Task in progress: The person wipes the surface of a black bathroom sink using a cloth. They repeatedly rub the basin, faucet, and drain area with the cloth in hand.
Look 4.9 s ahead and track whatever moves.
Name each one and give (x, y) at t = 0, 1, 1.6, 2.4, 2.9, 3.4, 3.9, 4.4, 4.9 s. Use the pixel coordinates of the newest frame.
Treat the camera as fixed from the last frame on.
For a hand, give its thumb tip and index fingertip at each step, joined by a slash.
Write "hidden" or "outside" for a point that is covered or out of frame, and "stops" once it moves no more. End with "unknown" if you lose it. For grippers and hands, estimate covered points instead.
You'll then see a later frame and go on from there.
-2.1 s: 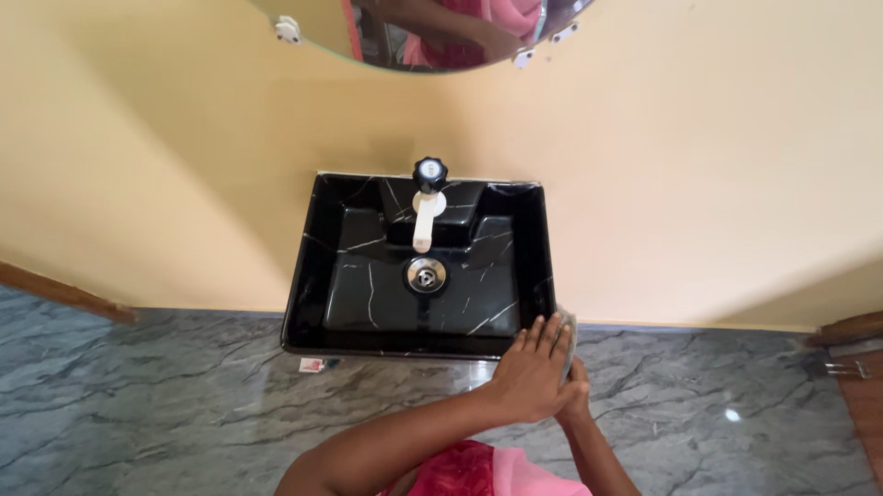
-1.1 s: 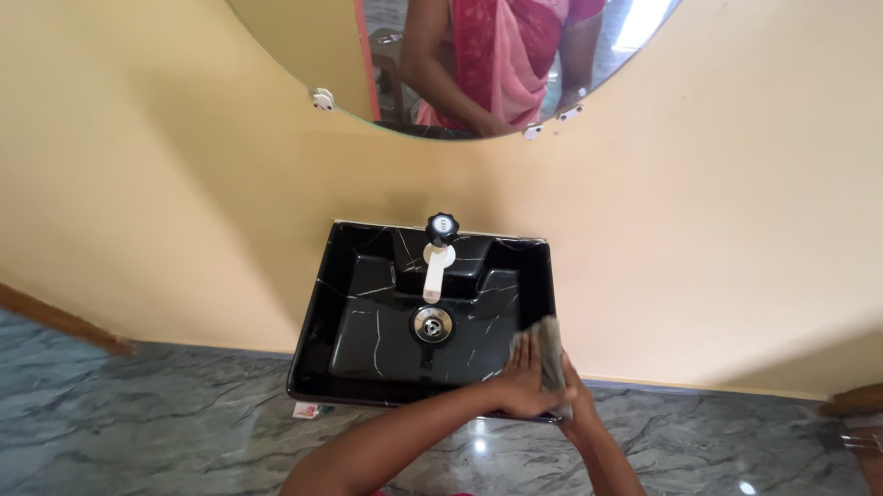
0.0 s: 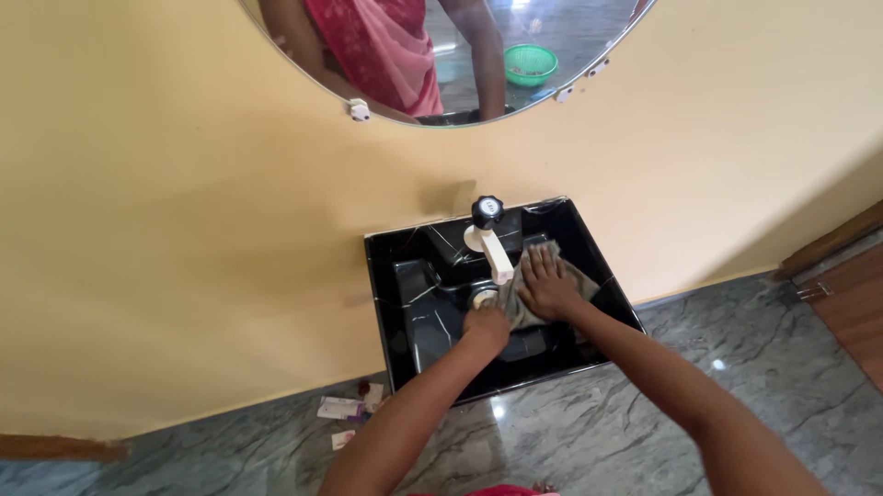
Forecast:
grey cloth: (541, 289) (414, 308) (373, 284) (432, 398) (580, 368) (513, 260) (489, 241) (487, 252) (486, 258)
left hand: (500, 328)/(503, 311) (399, 353)/(398, 348) (355, 290)/(374, 278) (483, 413)/(454, 389) (609, 383)/(604, 363) (539, 289)/(511, 236) (516, 262)/(490, 234) (513, 258)/(488, 240) (525, 274)/(483, 240)
right hand: (515, 287)/(523, 253) (396, 334)/(409, 283) (363, 306)/(387, 263) (485, 408)/(484, 383) (626, 399)/(620, 346) (516, 239)/(535, 201) (478, 216)/(483, 213) (464, 225)/(468, 220) (473, 219)/(474, 212)

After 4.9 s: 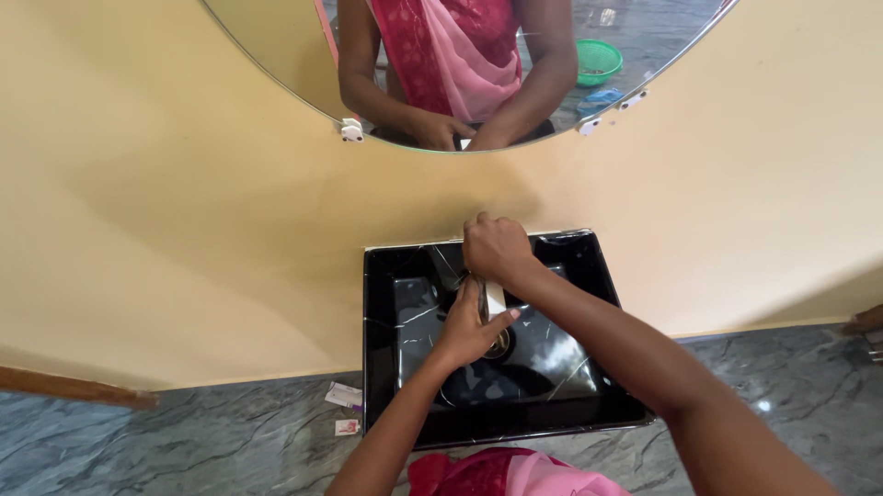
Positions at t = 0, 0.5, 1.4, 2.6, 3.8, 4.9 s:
grey cloth: (481, 287) (483, 266) (492, 305) (492, 318) (467, 300) (467, 293)
left hand: (517, 312)/(481, 266) (504, 324)/(484, 289) (486, 267)/(465, 266) (495, 322)/(481, 304) (482, 318)/(477, 295) (450, 301)/(450, 290)
right hand: (473, 243)/(477, 234) (458, 278)/(451, 243) (500, 278)/(502, 282) (504, 335)/(505, 315) (473, 302)/(460, 281) (454, 352)/(460, 331)

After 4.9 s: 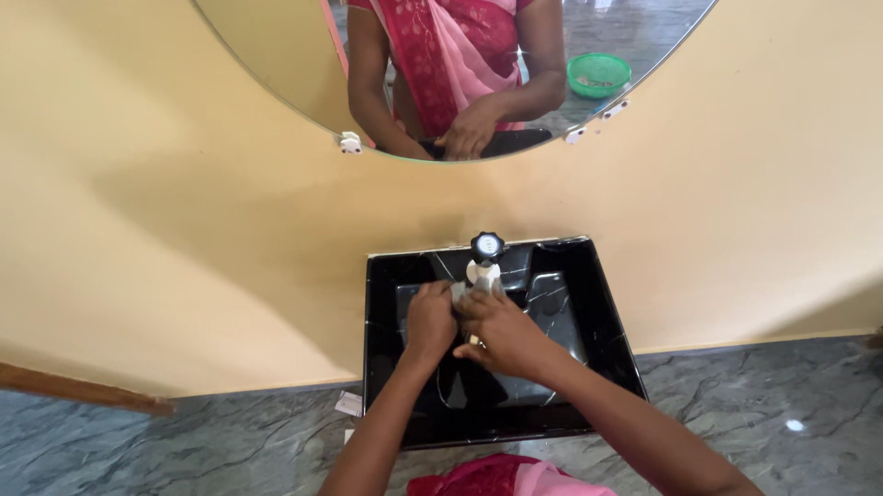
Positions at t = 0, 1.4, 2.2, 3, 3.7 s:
grey cloth: (469, 299) (500, 325) (507, 278) (513, 258) (513, 269)
left hand: (454, 307)/(454, 297) (492, 328)/(490, 289) (496, 333)/(468, 280) (496, 319)/(472, 264) (499, 337)/(475, 280)
right hand: (455, 357)/(462, 336) (504, 311)/(506, 310) (506, 293)/(519, 268) (488, 305)/(504, 261) (494, 296)/(520, 249)

